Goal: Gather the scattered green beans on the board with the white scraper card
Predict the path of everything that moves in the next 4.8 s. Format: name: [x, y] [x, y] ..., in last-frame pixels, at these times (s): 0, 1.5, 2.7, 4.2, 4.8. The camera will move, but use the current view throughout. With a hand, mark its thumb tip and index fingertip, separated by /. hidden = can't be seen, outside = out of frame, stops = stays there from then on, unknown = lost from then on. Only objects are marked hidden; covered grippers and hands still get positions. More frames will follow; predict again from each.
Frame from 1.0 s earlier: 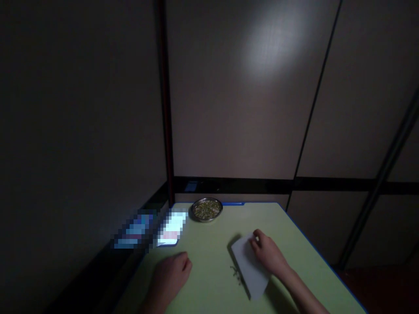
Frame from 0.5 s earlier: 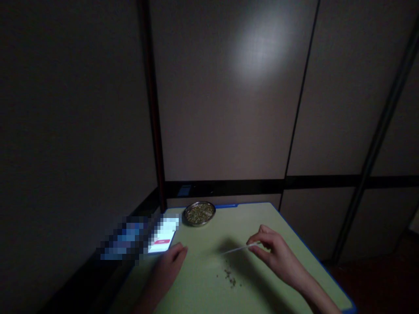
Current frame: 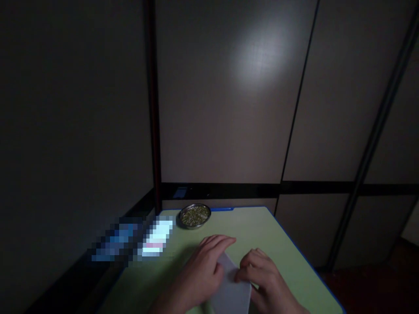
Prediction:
white scraper card: [229, 288] [199, 252] [215, 261] [197, 264] [196, 267]
left hand: [215, 267]/[237, 244] [192, 248]/[197, 245] [208, 251]/[212, 255] [191, 254]/[194, 258] [188, 260]/[192, 263]
right hand: [237, 284]/[235, 285] [272, 277]/[264, 273] stops

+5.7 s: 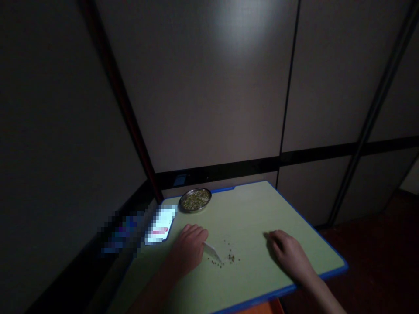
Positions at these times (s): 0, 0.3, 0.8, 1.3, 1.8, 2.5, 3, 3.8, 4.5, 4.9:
white scraper card: [208, 249] [207, 249] [210, 250] [207, 253] [201, 254] [195, 255] [197, 254] [198, 249] [195, 252] [195, 257]
left hand: [200, 243]/[204, 245] [199, 242]/[203, 244] [200, 243]/[205, 244] [196, 248]/[202, 248] [189, 247]/[196, 247] [183, 248]/[190, 250] [185, 246]/[192, 249] [187, 241]/[193, 243] [182, 246]/[190, 248] [183, 250]/[189, 252]

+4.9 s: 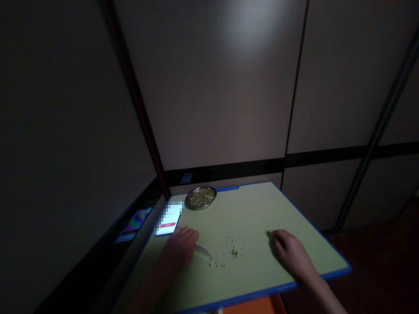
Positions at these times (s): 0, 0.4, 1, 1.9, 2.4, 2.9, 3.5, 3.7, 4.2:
white scraper card: [200, 250] [214, 253] [212, 259] [181, 260] [192, 274] [204, 290] [216, 292] [221, 291] [214, 270]
scattered green beans: [228, 257] [228, 257] [226, 259] [226, 259] [228, 258] [230, 258] [234, 257] [235, 259] [238, 265]
left hand: [189, 243]/[195, 246] [202, 244]/[207, 247] [203, 249]/[206, 252] [180, 241]/[182, 232] unknown
right hand: [277, 242]/[272, 241] [277, 241]/[272, 240] [277, 242]/[272, 239] [276, 241]/[271, 240] [276, 241]/[271, 240] [276, 240]/[271, 240] [277, 241]/[272, 240] [277, 241]/[271, 241] [268, 233]/[264, 235]

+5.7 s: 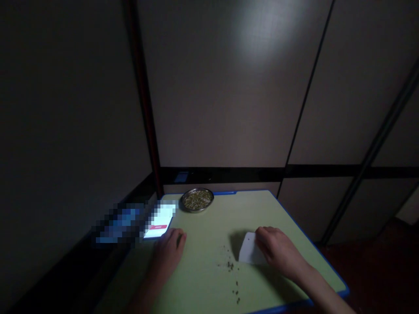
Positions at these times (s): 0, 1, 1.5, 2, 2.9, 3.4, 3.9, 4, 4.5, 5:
white scraper card: [253, 249] [251, 265] [241, 273] [245, 288] [248, 285] [256, 251] [247, 250] [241, 252] [228, 244] [233, 246]
scattered green beans: [232, 272] [233, 278] [237, 297] [224, 265] [228, 262] [228, 262] [228, 262] [229, 263] [221, 267] [220, 267]
right hand: [261, 242]/[261, 245] [259, 255]/[258, 258] [244, 259]/[246, 263] [241, 271]/[242, 273] [246, 270]/[248, 270] [258, 238]/[261, 238] [248, 234]/[253, 234] [244, 235]/[249, 235] [230, 229]/[235, 228] [236, 228]/[239, 226]

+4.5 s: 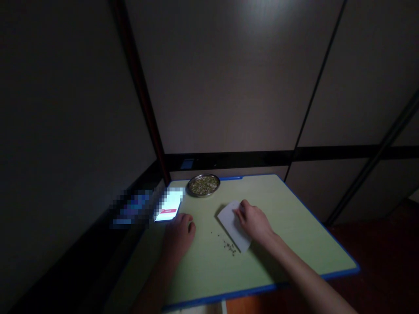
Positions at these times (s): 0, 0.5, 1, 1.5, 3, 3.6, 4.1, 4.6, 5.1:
white scraper card: [235, 226] [240, 227] [234, 227] [244, 229] [246, 232] [250, 241] [253, 242] [251, 246] [252, 259]
right hand: [237, 212]/[241, 211] [243, 211]/[246, 209] [238, 215]/[237, 210] [249, 212]/[247, 208] [242, 219]/[242, 224] [245, 225]/[244, 230] [248, 226]/[249, 232] [246, 228]/[248, 235] [245, 240]/[248, 245]

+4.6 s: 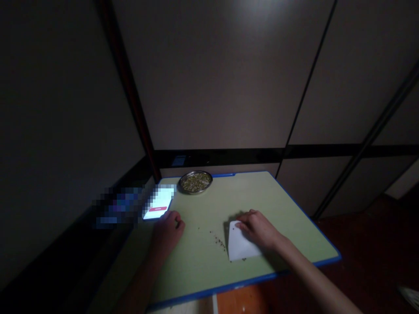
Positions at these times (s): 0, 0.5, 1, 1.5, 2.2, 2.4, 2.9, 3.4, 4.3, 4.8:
white scraper card: [243, 242] [244, 254] [245, 259] [245, 257] [242, 262] [246, 256] [237, 230] [203, 232] [249, 213] [237, 221]
scattered green beans: [221, 244] [219, 241] [219, 242] [217, 240] [217, 240] [217, 240] [217, 240] [221, 245] [231, 238] [230, 238]
right hand: [238, 224]/[240, 231] [237, 236]/[240, 240] [237, 238]/[240, 244] [239, 236]/[241, 243] [234, 239]/[239, 248] [241, 234]/[244, 241] [236, 208]/[237, 211] [208, 210]/[208, 211] [250, 195]/[249, 195] [240, 200]/[238, 201]

